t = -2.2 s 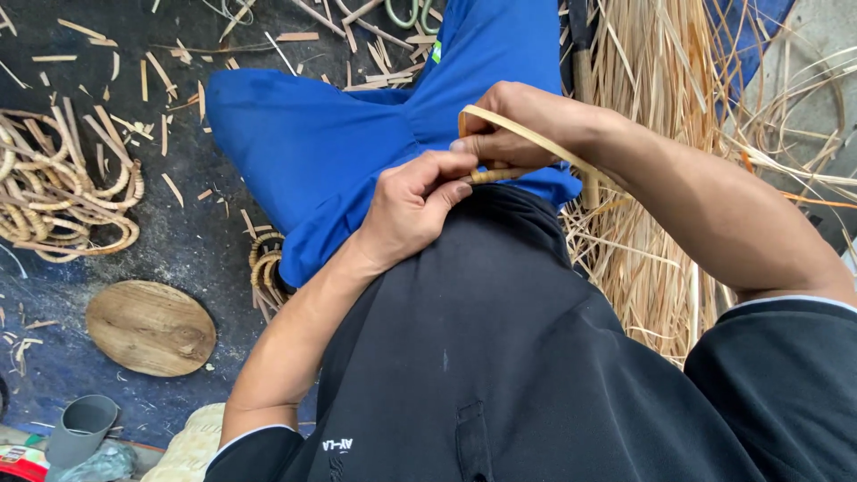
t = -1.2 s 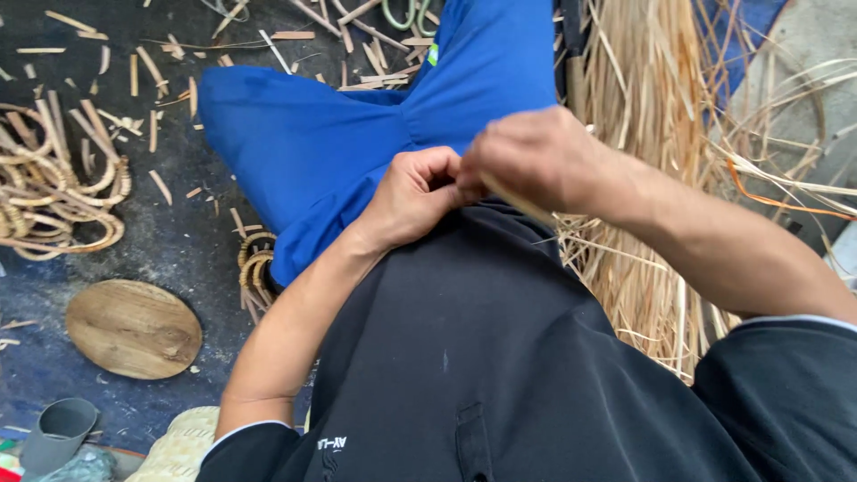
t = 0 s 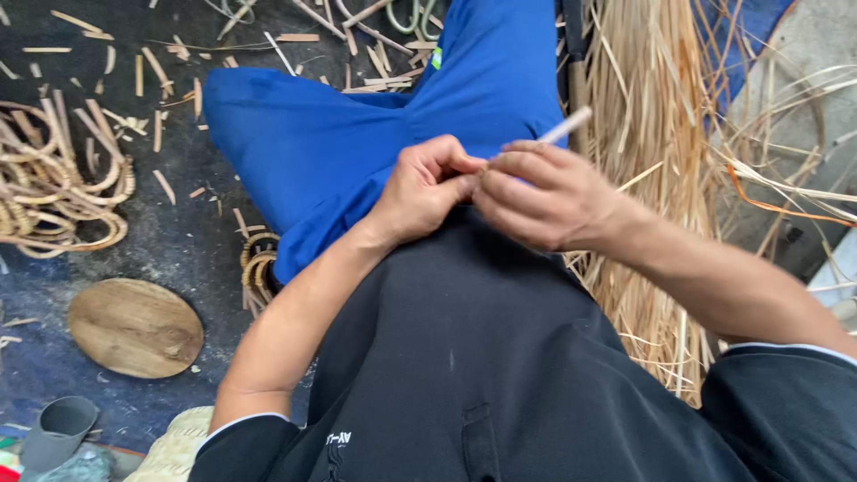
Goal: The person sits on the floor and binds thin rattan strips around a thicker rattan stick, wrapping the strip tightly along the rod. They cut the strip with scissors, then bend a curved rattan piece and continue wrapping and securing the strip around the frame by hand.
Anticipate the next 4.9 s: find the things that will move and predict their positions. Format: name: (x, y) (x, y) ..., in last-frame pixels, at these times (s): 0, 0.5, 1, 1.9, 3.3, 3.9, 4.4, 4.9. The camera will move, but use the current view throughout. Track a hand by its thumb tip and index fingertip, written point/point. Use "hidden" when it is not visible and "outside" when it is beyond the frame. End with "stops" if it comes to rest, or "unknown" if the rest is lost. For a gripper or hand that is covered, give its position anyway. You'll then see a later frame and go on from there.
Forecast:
U-shaped rattan stick: (516, 155) (496, 174) (437, 157) (416, 185) (405, 197) (440, 181) (416, 145) (417, 172)
thin rattan binding strip: hidden (494, 76) (460, 126) (487, 212) (471, 243) (495, 66) (441, 201) (499, 245)
left hand: (482, 180)/(479, 178) (483, 180)/(490, 165) (418, 162)/(426, 151) (402, 187)/(401, 194) (415, 158)/(423, 157) (424, 185)/(429, 170) (399, 149)/(400, 148) (424, 175)/(424, 176)
right hand: (485, 195)/(478, 185) (481, 140)/(498, 159) (460, 164)/(473, 142) (400, 171)/(402, 156) (417, 180)/(406, 167) (414, 148)/(434, 165) (579, 68)/(591, 58) (411, 167)/(410, 143)

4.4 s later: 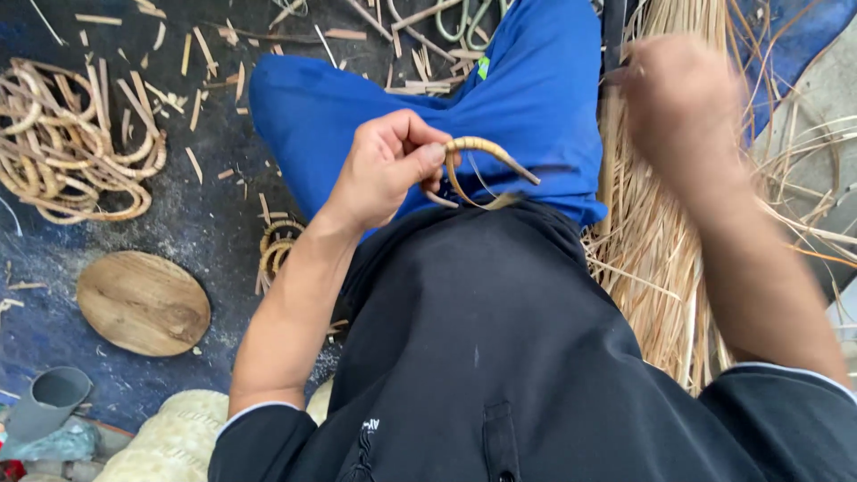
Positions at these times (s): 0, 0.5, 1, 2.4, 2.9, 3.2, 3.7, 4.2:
U-shaped rattan stick: (458, 143) (455, 170) (482, 166) (480, 158) (446, 134) (443, 145) (471, 150) (438, 143)
thin rattan binding strip: (475, 201) (534, 248) (538, 69) (512, 81) (484, 126) (536, 84) (434, 136) (460, 109)
left hand: (442, 145)/(442, 144) (462, 173)/(461, 175) (463, 169)/(476, 156) (463, 164)/(461, 155) (428, 146)/(433, 140) (442, 146)/(447, 141) (449, 161)/(452, 141) (429, 150)/(431, 143)
right hand: (620, 88)/(634, 80) (455, 163)/(458, 140) (454, 137)/(476, 160) (453, 123)/(467, 129) (612, 75)/(615, 59) (462, 180)/(445, 166) (449, 125)/(456, 133) (465, 142)/(466, 119)

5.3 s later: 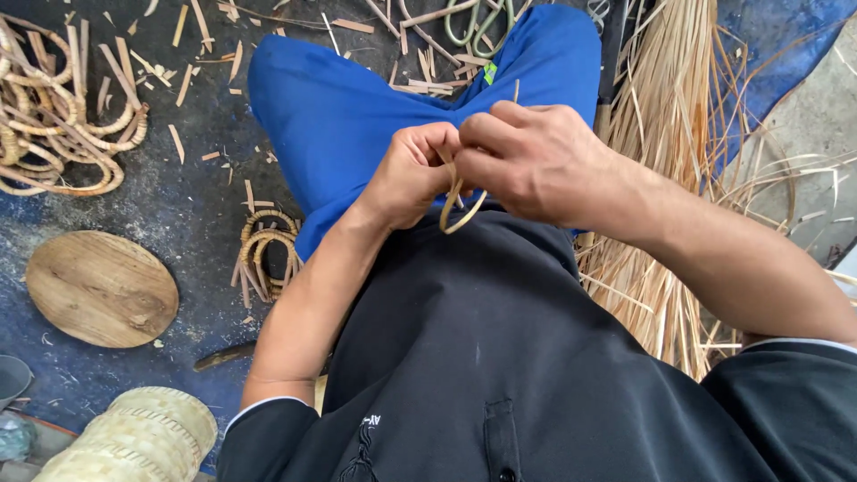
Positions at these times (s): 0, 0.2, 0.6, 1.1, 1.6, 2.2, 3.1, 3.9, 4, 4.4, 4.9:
U-shaped rattan stick: (454, 167) (493, 163) (477, 141) (453, 126) (446, 120) (471, 139) (415, 234) (394, 161) (378, 150) (380, 143) (378, 151)
thin rattan binding strip: (455, 225) (479, 161) (541, 70) (508, 91) (448, 222) (447, 216) (468, 138) (426, 189) (421, 189) (405, 198) (409, 191)
left hand: (473, 166)/(467, 162) (483, 171)/(470, 167) (457, 152)/(463, 142) (425, 147)/(428, 137) (413, 152)/(414, 146) (426, 193)/(435, 170) (402, 254)/(403, 245) (382, 180)/(387, 161) (368, 169)/(372, 148) (362, 158)/(373, 138) (365, 165)/(377, 144)
right hand: (467, 173)/(468, 157) (472, 136)/(484, 132) (496, 125)/(496, 120) (577, 69)/(559, 6) (496, 165)/(487, 140) (439, 177)/(449, 181) (440, 261)/(448, 251) (443, 204)/(446, 207) (442, 205)/(444, 218) (427, 228)/(423, 237) (402, 211)/(401, 149)

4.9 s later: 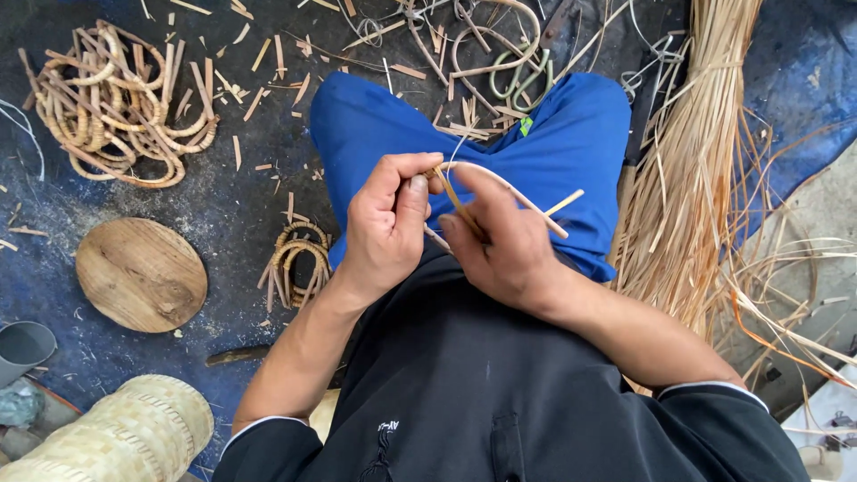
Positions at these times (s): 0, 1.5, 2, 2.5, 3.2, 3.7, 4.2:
U-shaped rattan stick: (437, 167) (448, 174) (455, 173) (458, 171) (461, 170) (428, 176) (424, 185)
thin rattan binding strip: (458, 206) (488, 188) (506, 172) (464, 196) (463, 142) (449, 210) (548, 183)
left hand: (423, 178)/(437, 161) (436, 180)/(453, 166) (441, 179)/(453, 174) (442, 176)/(459, 162) (443, 177)/(455, 166) (415, 184)/(429, 172) (409, 188)/(423, 176)
right hand: (447, 224)/(458, 168) (472, 200)/(467, 168) (480, 169)/(463, 168) (467, 209)/(464, 213) (469, 142)/(471, 132) (462, 250)/(457, 213) (450, 200)/(446, 218)

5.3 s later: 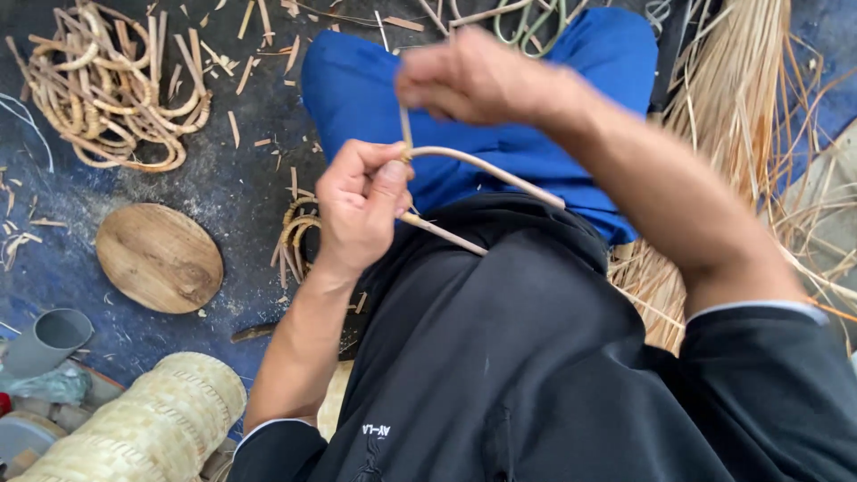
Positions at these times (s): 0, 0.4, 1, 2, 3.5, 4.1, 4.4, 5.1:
U-shaped rattan stick: (407, 153) (408, 158) (408, 157) (407, 162) (402, 161) (393, 177) (378, 167) (405, 161)
thin rattan binding strip: (404, 120) (434, 193) (431, 176) (434, 187) (407, 159) (427, 199) (418, 195) (430, 164)
left hand: (399, 164)/(402, 154) (400, 165)/(406, 153) (397, 168)/(409, 150) (396, 172)/(399, 157) (395, 168)/(403, 159) (386, 184)/(393, 172) (372, 180)/(372, 163) (394, 167)/(398, 154)
right hand: (413, 107)/(415, 103) (474, 236)/(468, 218) (452, 194)/(433, 208) (456, 214)/(450, 207) (415, 149)/(421, 134) (455, 216)/(451, 203) (449, 213)/(441, 202) (441, 163)/(457, 160)

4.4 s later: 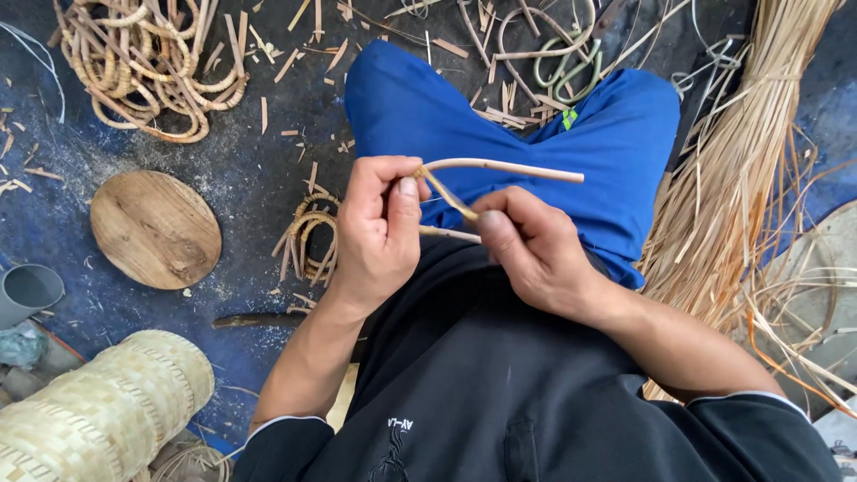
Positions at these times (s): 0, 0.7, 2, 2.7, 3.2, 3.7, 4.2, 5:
U-shaped rattan stick: (420, 169) (444, 166) (448, 165) (454, 166) (447, 177) (432, 175) (441, 178) (450, 182)
thin rattan binding strip: (453, 201) (470, 173) (676, 126) (605, 224) (452, 180) (455, 204) (452, 137) (544, 230)
left hand: (412, 180)/(415, 164) (433, 170)/(438, 159) (441, 164)/(453, 154) (449, 171)/(453, 153) (444, 181)/(447, 171) (433, 183)/(436, 171) (433, 186)/(435, 178) (440, 185)/(448, 178)
right hand: (481, 223)/(473, 211) (481, 174)/(496, 173) (501, 169)/(517, 171) (473, 254)/(492, 262) (471, 170)/(477, 170) (484, 256)/(476, 232) (459, 124)/(467, 109) (470, 180)/(477, 185)

